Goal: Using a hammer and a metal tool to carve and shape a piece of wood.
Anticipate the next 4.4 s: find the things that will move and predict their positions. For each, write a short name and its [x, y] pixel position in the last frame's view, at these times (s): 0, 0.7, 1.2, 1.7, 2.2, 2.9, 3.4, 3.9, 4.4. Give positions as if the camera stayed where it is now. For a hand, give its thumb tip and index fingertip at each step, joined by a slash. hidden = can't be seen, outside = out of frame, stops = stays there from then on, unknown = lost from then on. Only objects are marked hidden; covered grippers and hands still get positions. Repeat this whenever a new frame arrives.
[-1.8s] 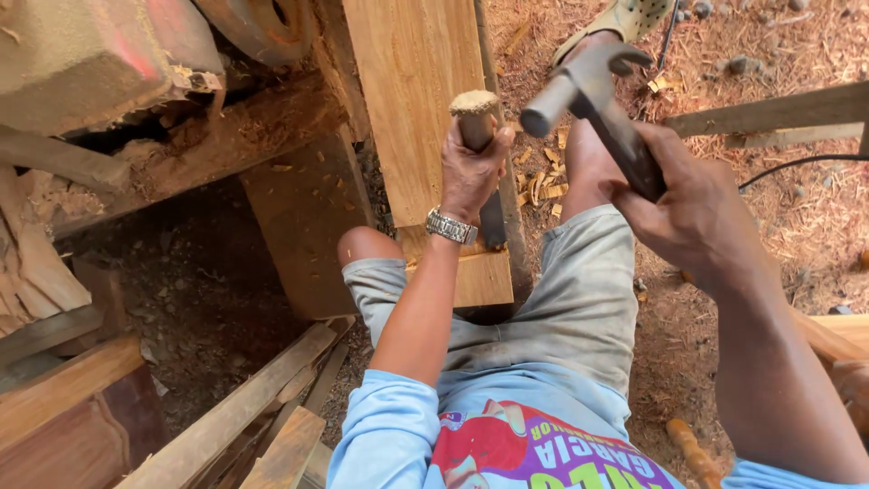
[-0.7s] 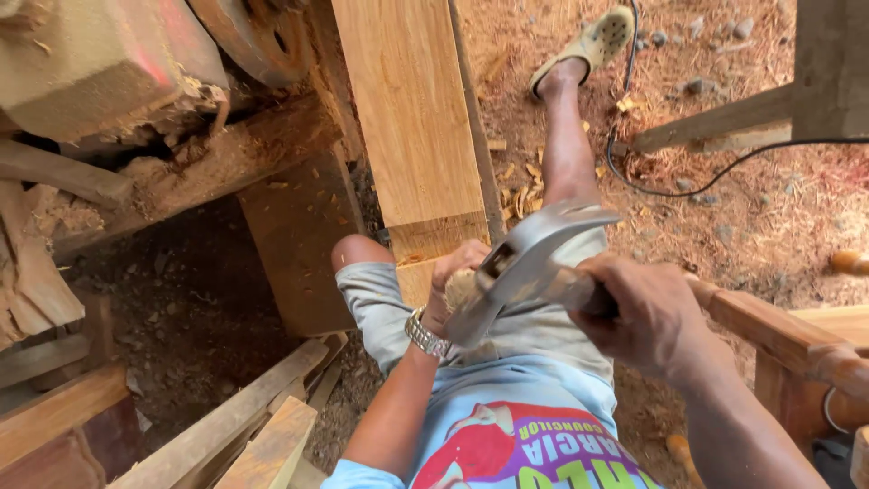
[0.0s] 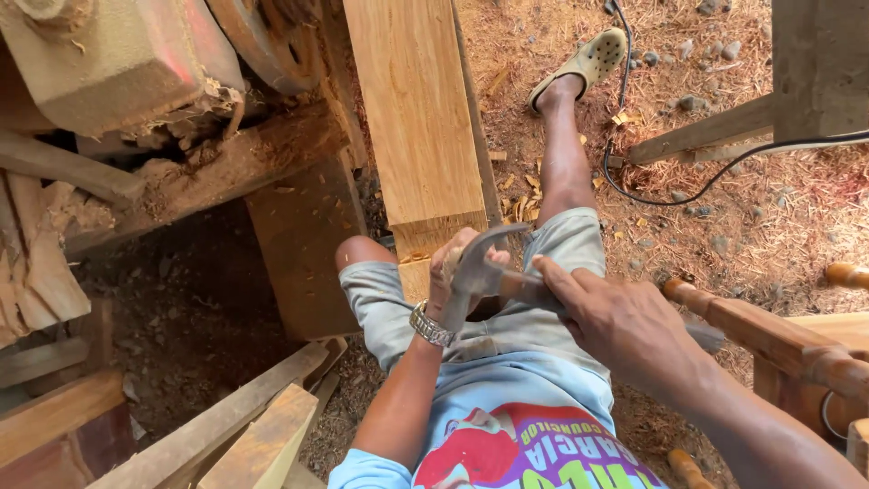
claw hammer: [543, 293] [599, 267] [539, 313] [580, 270] [610, 306] [617, 307] [618, 279] [623, 281] [608, 287]
wooden-handled chisel: [458, 266] [449, 254] [483, 269] [434, 254] [567, 292] [588, 292] [589, 269] [593, 269] [579, 274]
notched light wooden plank: [411, 92] [411, 92] [411, 92] [411, 92] [411, 92] [411, 92] [405, 95] [372, 64] [388, 123]
left hand: [504, 257]/[495, 254] [493, 248]/[462, 234] [493, 252]/[500, 261] [477, 245]/[464, 238] [534, 300]/[529, 248] [422, 239]/[399, 222] [441, 230]/[438, 216] [407, 254]/[398, 248] [457, 271]/[437, 244]
right hand: [564, 317]/[536, 254] [574, 293]/[605, 279] [570, 346]/[550, 283] [564, 298]/[597, 274] [584, 310]/[589, 294] [585, 323]/[602, 317] [587, 300]/[604, 296] [591, 304]/[609, 295] [576, 306]/[595, 306]

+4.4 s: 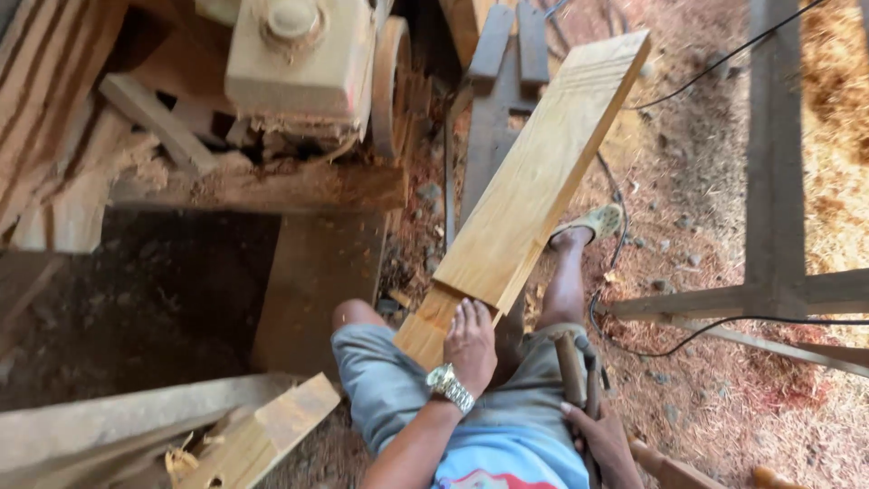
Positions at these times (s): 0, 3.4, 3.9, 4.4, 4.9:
claw hammer: [595, 399] hidden hidden [573, 391] [547, 387]
wooden-handled chisel: [572, 380] hidden hidden [555, 382] [535, 368]
notched light wooden plank: [532, 183] [625, 311] [597, 303] [583, 260] [550, 246]
left hand: [482, 333]/[474, 303] [577, 321]/[616, 327] [560, 286]/[582, 298] [565, 242]/[582, 247] [536, 216]/[549, 222]

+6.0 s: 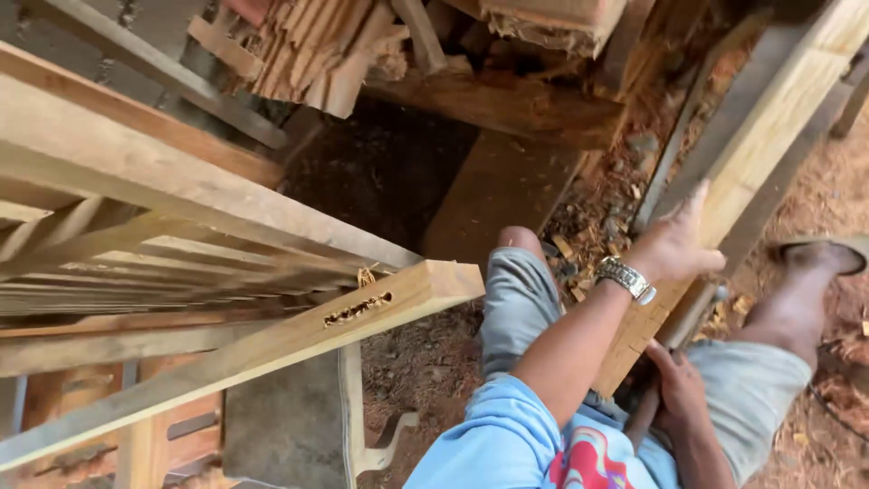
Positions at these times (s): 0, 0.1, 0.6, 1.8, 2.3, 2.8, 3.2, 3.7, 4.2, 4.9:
claw hammer: [668, 356] [663, 366] [613, 356] [706, 435] [672, 366] [717, 422] [694, 414] [741, 410] [719, 415] [720, 409]
wooden-handled chisel: [683, 319] [678, 322] [613, 315] [700, 394] [644, 319] [539, 305] [539, 339] [545, 343] [540, 350] [561, 336]
notched light wooden plank: [722, 204] [724, 194] [571, 220] [609, 214] [623, 207] stops
left hand: [722, 262]/[697, 175] [706, 267]/[683, 184] [579, 273]/[547, 204] [597, 319]/[567, 256] [641, 325]/[654, 291] [581, 332]/[573, 300] [591, 354]/[575, 335] [596, 360]/[582, 343] [593, 368]/[582, 351] [600, 371]/[598, 336]
right hand: [652, 341]/[640, 339] [641, 344]/[630, 346] [602, 329]/[589, 328] [675, 416]/[683, 417] [632, 368]/[650, 353] [679, 412]/[705, 381] [650, 416]/[675, 392] [692, 417]/[721, 405] [689, 435]/[737, 393] [699, 450]/[747, 393]

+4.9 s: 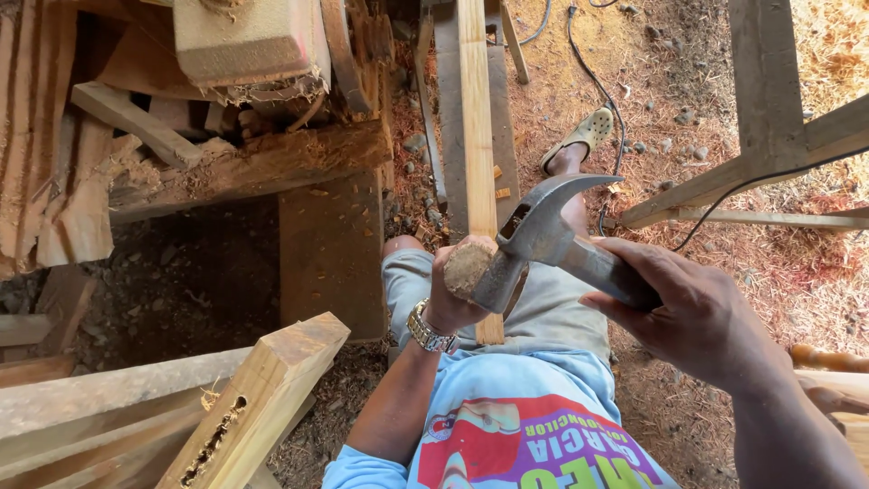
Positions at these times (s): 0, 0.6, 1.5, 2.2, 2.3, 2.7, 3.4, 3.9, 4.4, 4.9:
claw hammer: [591, 264] [570, 281] [541, 303] [551, 304] [563, 293] [558, 301] [573, 287] [611, 267] [611, 273] [592, 277]
wooden-handled chisel: [466, 272] [447, 275] [459, 263] hidden hidden hidden [475, 301] [462, 278] [446, 248] [442, 246]
left hand: [508, 288]/[495, 258] [504, 291]/[489, 263] [500, 290]/[489, 257] [502, 289]/[495, 259] [506, 292]/[496, 259] [507, 296]/[503, 276] [523, 299]/[507, 263] [538, 260]/[528, 238] [491, 245]/[476, 237] [483, 239]/[470, 235]
right hand: [590, 305]/[602, 241] [593, 327]/[592, 246] [587, 325]/[545, 255] [579, 297]/[541, 237] [596, 292]/[544, 242] [583, 307]/[550, 245] [598, 301]/[546, 243] [626, 301]/[610, 221] [629, 303]/[636, 260] [611, 308]/[614, 263]

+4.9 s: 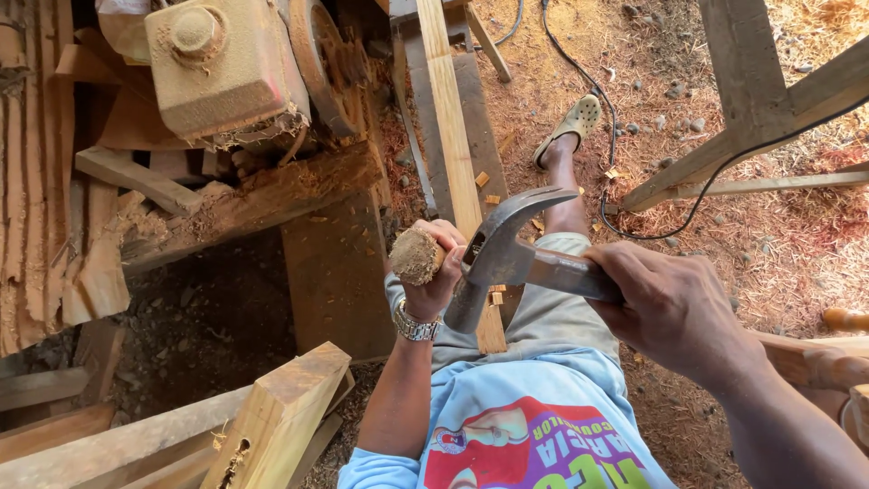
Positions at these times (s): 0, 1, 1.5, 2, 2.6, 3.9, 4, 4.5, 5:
claw hammer: [570, 274] [555, 276] [541, 279] [529, 289] [525, 291] [554, 275] [559, 277] [562, 280] [581, 266]
wooden-handled chisel: [424, 259] [425, 262] [425, 262] hidden hidden hidden hidden hidden [542, 214]
left hand: [463, 247]/[451, 245] [457, 260]/[453, 247] [449, 272]/[453, 243] [467, 275]/[465, 255] [487, 240]/[476, 238] [502, 266]/[485, 244] [502, 265]/[484, 246] [505, 263]/[490, 255] [530, 221]/[530, 192]
right hand: [594, 304]/[589, 258] [583, 306]/[581, 262] [577, 309]/[566, 263] [562, 310]/[540, 250] [554, 316]/[530, 258] [575, 274]/[517, 225] [588, 271]/[519, 223] [583, 282]/[524, 229] [599, 293]/[573, 220]

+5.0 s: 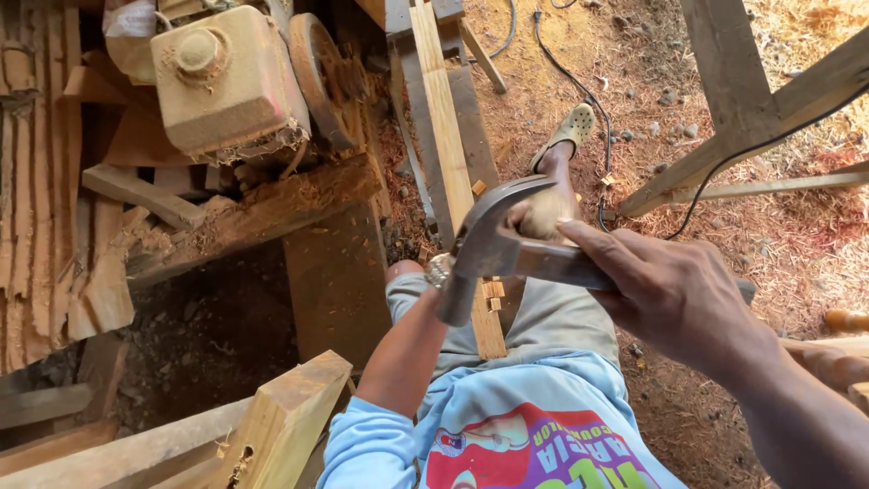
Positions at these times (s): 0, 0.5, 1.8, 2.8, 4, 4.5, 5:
claw hammer: [570, 266] [585, 249] [535, 275] [508, 286] [509, 279] [529, 277] [536, 272]
wooden-handled chisel: [535, 220] [452, 226] [404, 268] [431, 266] [420, 256] [443, 253] hidden
left hand: [523, 227]/[523, 199] [487, 232]/[468, 200] [407, 251]/[397, 254] [447, 257]/[439, 251] [453, 249]/[446, 255] [476, 246]/[465, 249] [491, 253]/[479, 246]
right hand: [590, 292]/[561, 222] [602, 275]/[589, 213] [564, 300]/[537, 238] [538, 310]/[501, 241] [533, 280]/[464, 238] [552, 282]/[493, 233] [552, 290]/[505, 232]

